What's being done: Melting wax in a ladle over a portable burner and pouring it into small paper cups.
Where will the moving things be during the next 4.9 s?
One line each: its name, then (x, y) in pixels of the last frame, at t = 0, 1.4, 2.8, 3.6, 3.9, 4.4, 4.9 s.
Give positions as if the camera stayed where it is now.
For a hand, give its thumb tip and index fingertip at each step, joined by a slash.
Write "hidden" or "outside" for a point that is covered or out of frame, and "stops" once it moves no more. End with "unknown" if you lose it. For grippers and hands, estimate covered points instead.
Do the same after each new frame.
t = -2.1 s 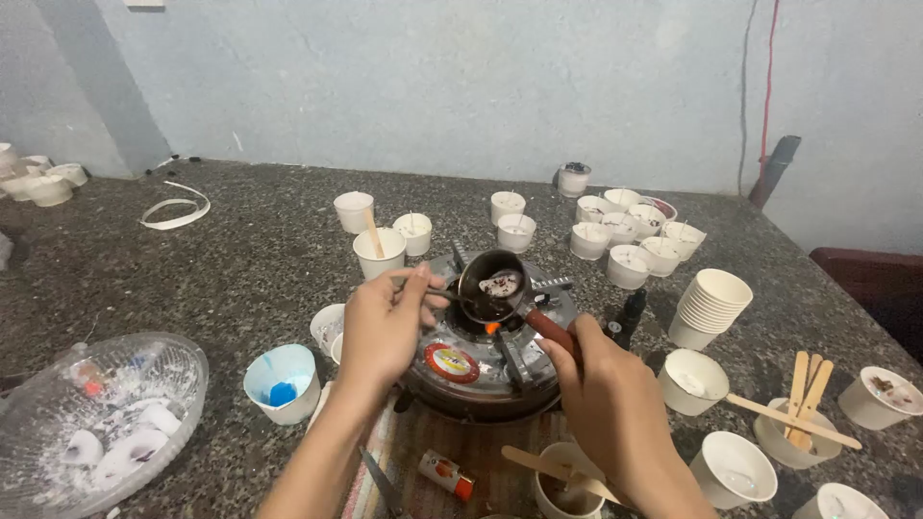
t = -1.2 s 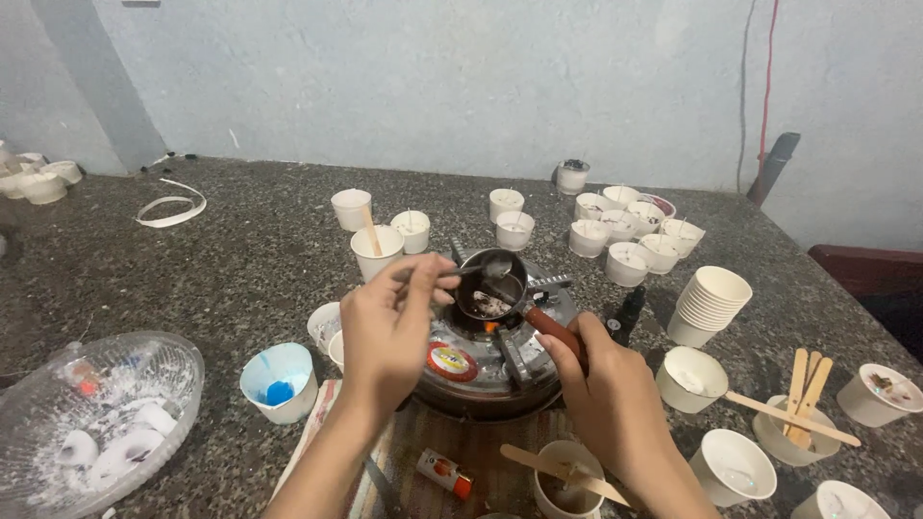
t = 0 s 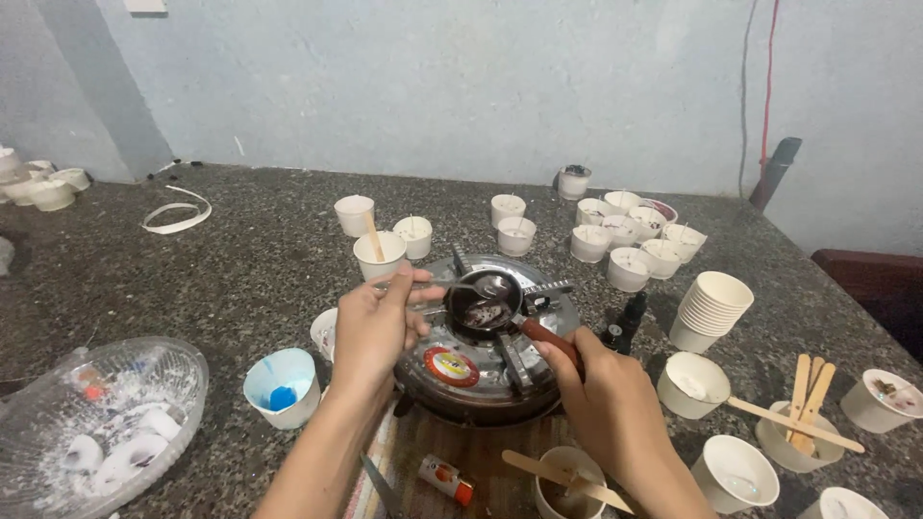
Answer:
metal spoon: (453, 285) (446, 311) (468, 299) (477, 305) (450, 303) (455, 300) (446, 271)
left hand: (408, 265)/(431, 279) (417, 279)/(434, 300) (455, 292)/(464, 303) (462, 309)/(468, 300) (423, 281)/(441, 291) (407, 271)/(426, 288) (405, 254)/(431, 267)

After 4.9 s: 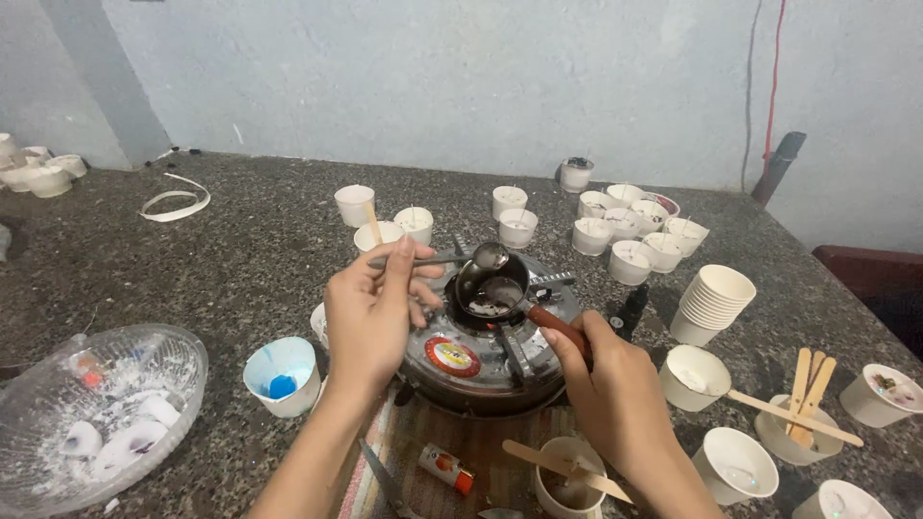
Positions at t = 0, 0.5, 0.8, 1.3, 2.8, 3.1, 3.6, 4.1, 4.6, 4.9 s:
metal spoon: (448, 259) (468, 294) (461, 288) (443, 279) (448, 295) (457, 287) (451, 264) (471, 293) (470, 286) (454, 297)
left hand: (407, 241)/(432, 256) (449, 280)/(460, 284) (443, 274)/(453, 280) (410, 254)/(431, 274) (418, 258)/(442, 287) (405, 255)/(433, 276) (413, 248)/(443, 263) (455, 277)/(469, 293) (449, 281)/(461, 283) (421, 263)/(443, 286)

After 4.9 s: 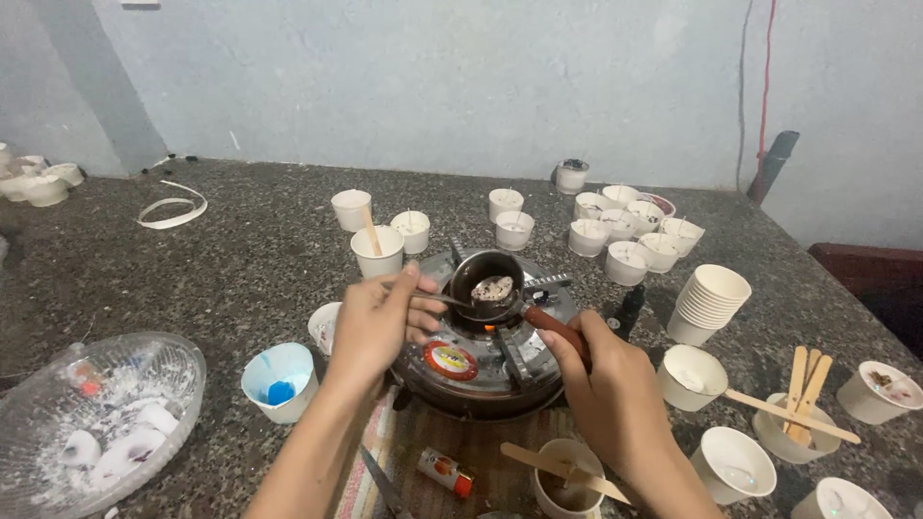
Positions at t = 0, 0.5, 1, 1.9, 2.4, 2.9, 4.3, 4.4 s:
metal spoon: (448, 300) (447, 271) (468, 295) (454, 291) (454, 262) (481, 299) (445, 272) (443, 266)
left hand: (416, 266)/(438, 289) (400, 253)/(430, 264) (448, 274)/(464, 292) (412, 264)/(437, 281) (411, 253)/(439, 263) (464, 296)/(477, 294) (401, 253)/(431, 265) (401, 252)/(430, 262)

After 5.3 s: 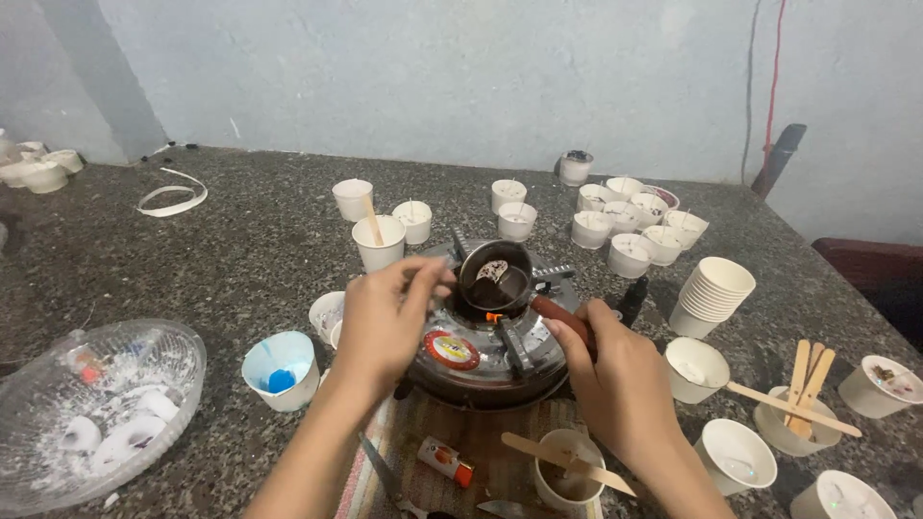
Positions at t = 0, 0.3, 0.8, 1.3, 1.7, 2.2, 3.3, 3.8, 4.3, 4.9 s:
metal spoon: (459, 283) (457, 291) (451, 265) (463, 276) (463, 287) (457, 290) (479, 291) (467, 285) (465, 277) (482, 283)
left hand: (441, 268)/(455, 270) (424, 264)/(446, 285) (410, 247)/(437, 260) (441, 264)/(458, 264) (444, 267)/(456, 281) (423, 262)/(446, 284) (459, 276)/(472, 291) (449, 270)/(459, 283) (418, 255)/(441, 267) (464, 299)/(475, 287)

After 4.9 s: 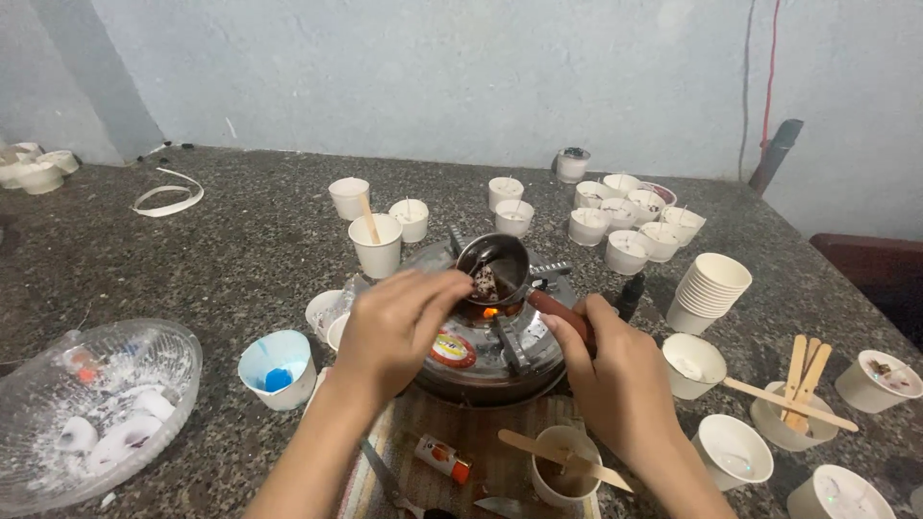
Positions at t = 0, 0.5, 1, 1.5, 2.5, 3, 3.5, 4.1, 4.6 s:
small black ladle with wooden handle: (500, 274) (501, 276) (500, 274) (500, 274) (500, 275) (500, 275) (501, 276) (490, 283) (487, 289)
metal spoon: (476, 280) (460, 276) (450, 284) (460, 274) (472, 282) (467, 283) (477, 286) (458, 273) (443, 265)
left hand: (458, 296)/(470, 283) (446, 269)/(461, 284) (415, 257)/(440, 279) (433, 259)/(452, 274) (448, 286)/(460, 279) (443, 276)/(455, 289) (455, 287)/(469, 282) (434, 262)/(452, 275) (413, 244)/(428, 268)
right hand: (550, 320)/(587, 343) (551, 319)/(583, 344) (553, 322)/(575, 338) (554, 321)/(576, 340) (552, 323)/(581, 342) (553, 323)/(583, 341) (550, 322)/(582, 342) (544, 325)/(558, 343) (541, 327)/(560, 353)

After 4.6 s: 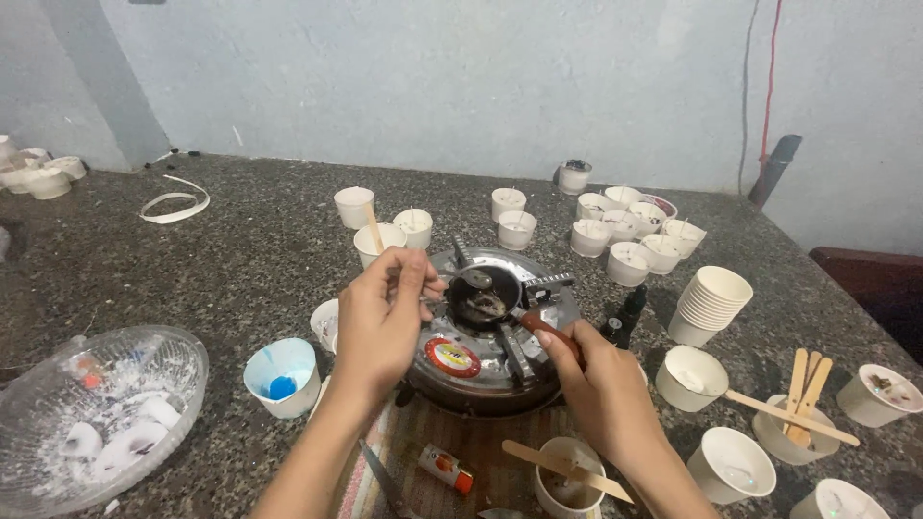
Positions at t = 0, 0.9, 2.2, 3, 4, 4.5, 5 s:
metal spoon: (450, 275) (462, 273) (473, 304) (483, 308) (485, 305) (470, 294) (478, 297)
left hand: (421, 255)/(435, 279) (444, 268)/(458, 262) (455, 283)/(473, 309) (467, 290)/(487, 305) (469, 292)/(486, 314) (454, 291)/(463, 298) (458, 286)/(476, 300)

